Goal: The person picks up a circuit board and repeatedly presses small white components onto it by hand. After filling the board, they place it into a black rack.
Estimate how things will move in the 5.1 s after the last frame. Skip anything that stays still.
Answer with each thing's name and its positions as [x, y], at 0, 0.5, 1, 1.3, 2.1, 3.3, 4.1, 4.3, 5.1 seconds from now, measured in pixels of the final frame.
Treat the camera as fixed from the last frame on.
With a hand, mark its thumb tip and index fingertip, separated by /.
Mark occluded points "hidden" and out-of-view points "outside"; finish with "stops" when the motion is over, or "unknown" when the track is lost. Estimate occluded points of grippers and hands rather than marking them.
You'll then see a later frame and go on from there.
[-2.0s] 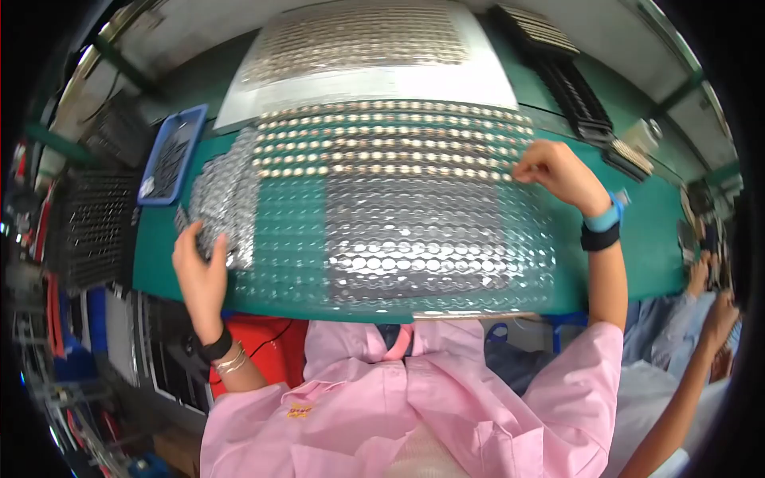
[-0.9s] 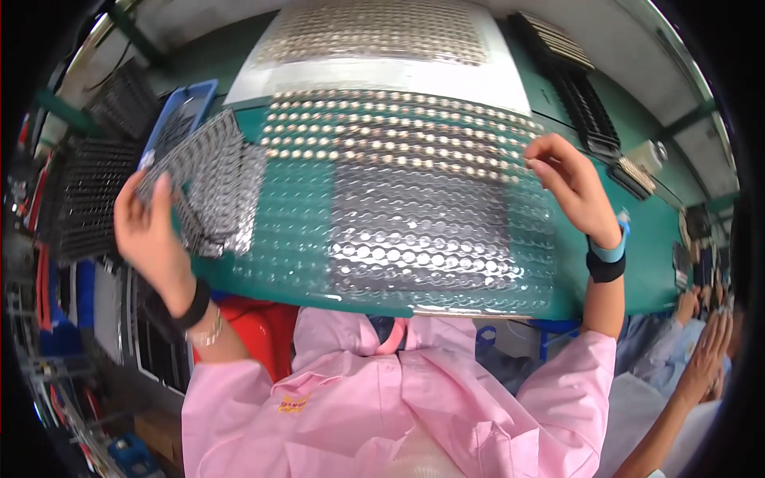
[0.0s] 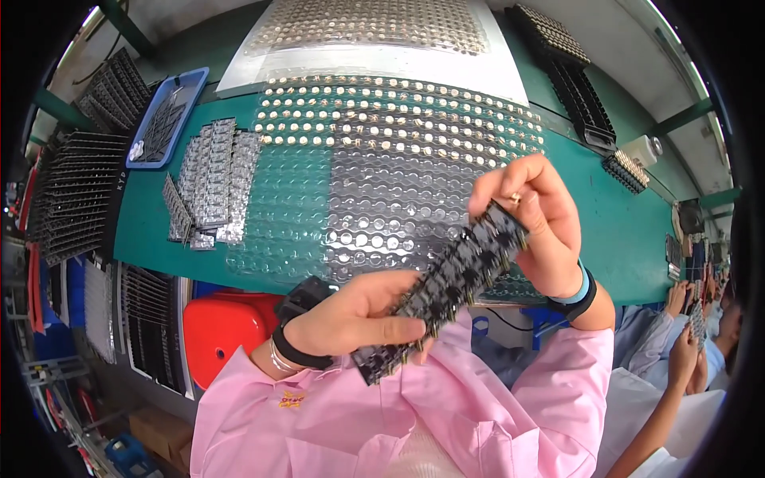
black circuit board strip: [440, 290] [415, 268] [404, 264] [411, 277] [434, 291] [363, 177] [369, 179] stops
small round white component: [515, 198] [488, 209] [501, 240] [478, 213] [470, 287] [468, 255] [465, 245] stops
left hand: [421, 334]/[444, 306] [423, 322]/[424, 248] [389, 294]/[402, 246] [421, 292]/[395, 249] [398, 271]/[408, 272] [406, 234]/[384, 191] [418, 236]/[395, 189] [418, 234]/[395, 188] [417, 225]/[397, 185]
right hand: [530, 186]/[508, 181] [492, 225]/[493, 199] [492, 271]/[507, 239] [475, 232]/[482, 200] [477, 281]/[463, 264] [469, 256]/[471, 243] [485, 220]/[466, 245] [482, 221]/[467, 244] [482, 222]/[469, 238]

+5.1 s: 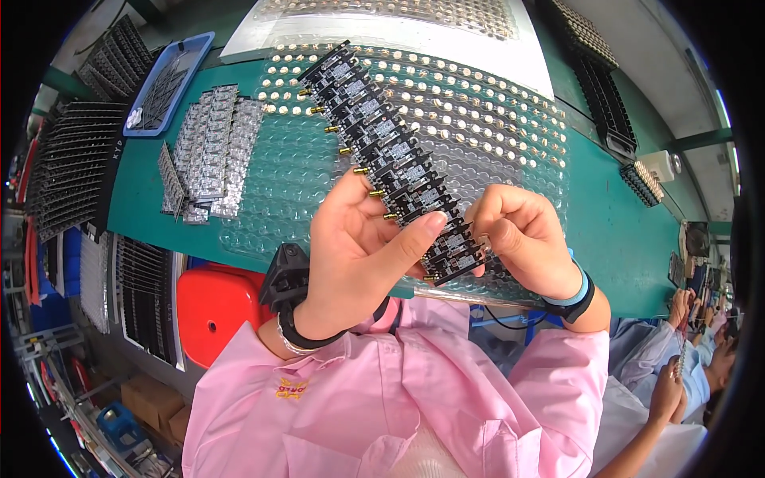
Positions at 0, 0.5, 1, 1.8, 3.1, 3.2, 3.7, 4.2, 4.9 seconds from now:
black circuit board strip: [390, 161] [385, 162] [381, 163] [394, 168] [428, 174] [428, 174] [432, 177] [422, 170] [395, 165]
small round white component: [483, 241] [480, 243] [467, 243] [475, 252] [506, 269] [505, 266] [506, 269] [499, 257] [476, 246]
small round white component: hidden hidden hidden [528, 183] hidden hidden [500, 247] [487, 236] [464, 225]
right hand: [508, 228]/[487, 239] [493, 241]/[488, 239] [570, 142]/[567, 131] [534, 187]/[531, 180] unknown

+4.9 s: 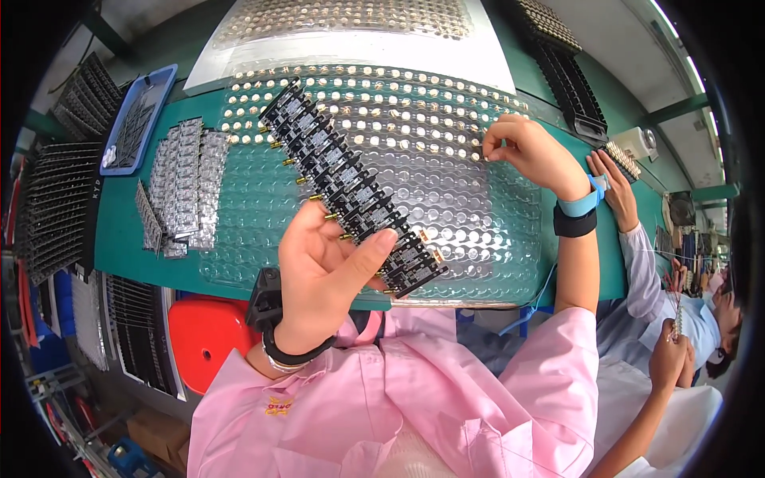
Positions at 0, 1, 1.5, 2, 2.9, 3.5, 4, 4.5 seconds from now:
black circuit board strip: [348, 186] [399, 198] [402, 199] [408, 200] [380, 193] [413, 204] [422, 210] [419, 206]
small round white component: [438, 256] [477, 286] [480, 288] [483, 293] [458, 279] [482, 295] stops
small round white component: [423, 237] [468, 264] [473, 269] [476, 274] [448, 257] [476, 275] stops
small round white component: [485, 157] [467, 238] [471, 249] [469, 252] [437, 234] [469, 252] [476, 261] [474, 255]
small round white component: hidden hidden hidden hidden [476, 152] [475, 213] [471, 236] [468, 229]
left hand: [385, 236]/[365, 203] [435, 263]/[418, 215] [438, 266]/[423, 213] [442, 270]/[432, 219] [408, 252]/[394, 208] [443, 268]/[432, 221] [449, 273]/[436, 227] [449, 266]/[437, 216]
right hand: [495, 154]/[493, 147] [476, 250]/[476, 227] [476, 264]/[485, 234] [472, 255]/[475, 243] [484, 145]/[484, 144] [482, 215]/[478, 204] [476, 252]/[485, 223] [472, 239]/[478, 219]

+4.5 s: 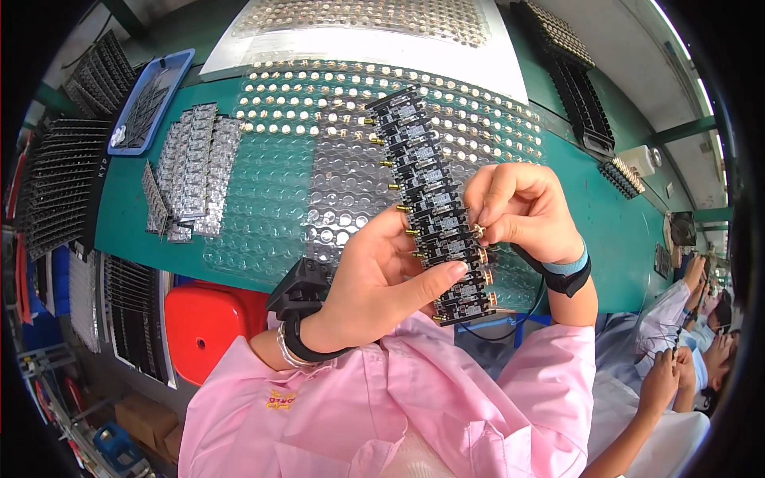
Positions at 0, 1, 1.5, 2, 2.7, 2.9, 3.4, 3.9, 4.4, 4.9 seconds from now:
black circuit board strip: [434, 204] [416, 195] [429, 204] [433, 209] [434, 208] [435, 209] [424, 203] [419, 198] [440, 213] [450, 220]
small round white component: [493, 299] [479, 291] [485, 299] [488, 304] [489, 300] [489, 303] [481, 295] [474, 289] [486, 309] [490, 317]
small round white component: [489, 277] [474, 269] [480, 277] [484, 283] [486, 280] [486, 282] [476, 274] [469, 268] [485, 287] [490, 297]
small round white component: [484, 256] [467, 245] [476, 254] [481, 261] [482, 259] [482, 262] [472, 251] [463, 245] [482, 265] [489, 275]
small round white component: [479, 231] [460, 222] [470, 232] [476, 238] [477, 238] [479, 240] [465, 228] [457, 222] [478, 242] [487, 254]
small round white component: hidden [473, 158] [482, 192] [487, 211] [474, 217] [474, 219] [459, 205] [451, 200] [474, 219] [483, 232]
small round white component: hidden hidden hidden hidden hidden hidden hidden [460, 150] [483, 198] [483, 211]
left hand: [460, 265]/[451, 216] [441, 257]/[430, 216] [450, 263]/[438, 225] [453, 274]/[449, 223] [456, 274]/[453, 224] [459, 274]/[456, 223] [447, 263]/[443, 218] [439, 254]/[432, 211] [458, 271]/[450, 227] [464, 285]/[458, 241]
right hand: [483, 241]/[490, 221] [485, 155]/[482, 148] [486, 202]/[487, 183] [497, 218]/[486, 207] [485, 207]/[473, 165] [483, 209]/[475, 164] [494, 153]/[496, 129] [476, 148]/[469, 144] [482, 210]/[488, 186] [481, 229]/[496, 200]

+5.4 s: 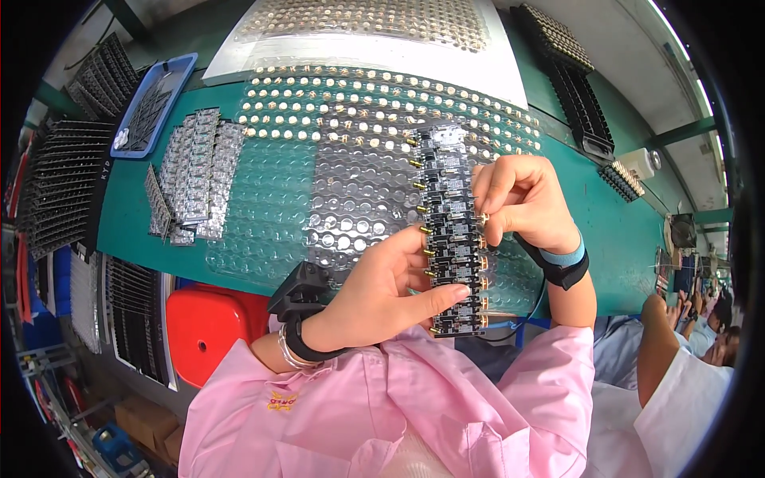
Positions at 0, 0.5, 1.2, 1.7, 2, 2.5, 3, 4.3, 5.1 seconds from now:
black circuit board strip: [452, 227] [452, 236] [422, 208] [426, 212] [433, 219] [450, 226] [437, 222] [436, 216] [436, 215]
small round white component: [484, 320] [475, 328] [465, 302] [466, 305] [471, 309] [485, 318] [478, 312] [475, 302] [474, 299]
small round white component: [485, 304] [478, 312] [463, 280] [465, 283] [471, 289] [485, 298] [476, 293] [474, 284] [473, 281]
small round white component: [485, 283] [480, 293] [459, 258] [463, 261] [468, 268] [484, 279] [474, 273] [472, 266] [471, 263]
small round white component: [484, 263] [481, 273] [456, 237] [460, 240] [466, 247] [482, 259] [472, 252] [470, 247] [470, 243]
small round white component: [483, 243] [482, 253] [451, 214] [456, 218] [463, 225] [479, 239] [469, 231] [468, 227] [467, 224]
small round white component: [482, 220] [482, 230] [447, 192] [453, 196] [459, 205] [477, 218] [465, 209] stops
small round white component: hidden hidden hidden [446, 156] [463, 151] [469, 185] [464, 182] stops
left hand: [462, 293]/[462, 246] [458, 298]/[464, 251] [434, 270]/[434, 223] [439, 267]/[436, 227] [444, 274]/[443, 234] [460, 288]/[458, 245] [453, 278]/[451, 235] [452, 273]/[450, 228] [451, 271]/[449, 232]
right hand: [480, 237]/[498, 208] [481, 242]/[487, 209] [485, 148]/[481, 137] [468, 153]/[456, 149] [473, 157]/[469, 154] [476, 187]/[469, 186] [476, 191]/[460, 175] [484, 199]/[484, 189] [484, 195]/[484, 188]

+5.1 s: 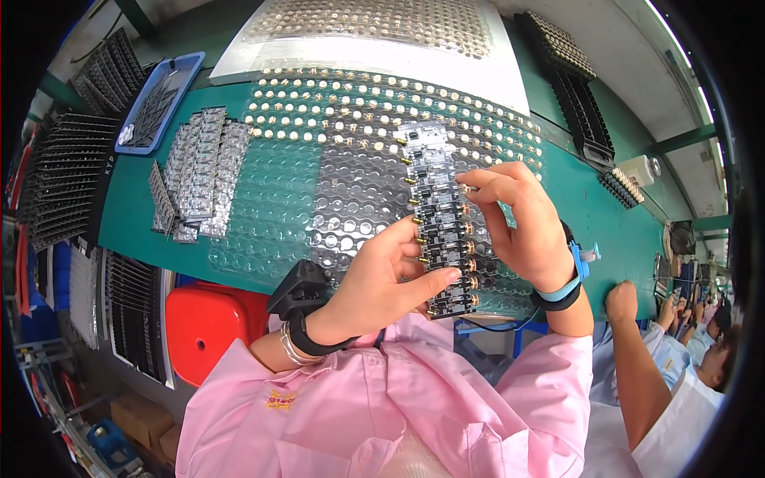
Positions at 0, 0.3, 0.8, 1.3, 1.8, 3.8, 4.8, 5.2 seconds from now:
black circuit board strip: [439, 217] [440, 224] [423, 211] [429, 213] [444, 231] [448, 233] [359, 198] [374, 206]
small round white component: [475, 301] [467, 305] [462, 296] [466, 299] [472, 318] [473, 320] [413, 279] [423, 290]
small round white component: [473, 283] [468, 287] [460, 277] [464, 279] [472, 300] [474, 303] [407, 258] [417, 271]
small round white component: [472, 265] [468, 271] [457, 257] [461, 260] [472, 281] [476, 284] [399, 236] [413, 250]
small round white component: [471, 246] [468, 253] [454, 236] [459, 238] [472, 262] [476, 265] [393, 215] [408, 229]
small round white component: [469, 227] [468, 235] [451, 215] [456, 218] [471, 241] [476, 246] [386, 194] [403, 209]
small round white component: [466, 208] [466, 217] [447, 195] [453, 198] [470, 220] [474, 226] [379, 173] [397, 187]
small round white component: [464, 189] [465, 198] [442, 174] [449, 177] [469, 199] [473, 207] [372, 153] [391, 168]
small round white component: hidden hidden [438, 157] [445, 156] [471, 160] [475, 187] [364, 134] [385, 148]
small round white component: hidden hidden hidden hidden hidden hidden [409, 152] [439, 147]
left hand: [452, 273]/[451, 235] [450, 280]/[450, 243] [433, 263]/[430, 227] [437, 266]/[436, 225] [448, 289]/[449, 244] [453, 294]/[456, 251] [377, 245]/[370, 208] [391, 256]/[385, 221]
right hand: [486, 199]/[485, 192] [487, 206]/[478, 200] [484, 159]/[469, 150] [466, 160]/[456, 153] [479, 172]/[473, 149] [485, 176]/[473, 153] [443, 150]/[434, 141] [453, 152]/[453, 146]

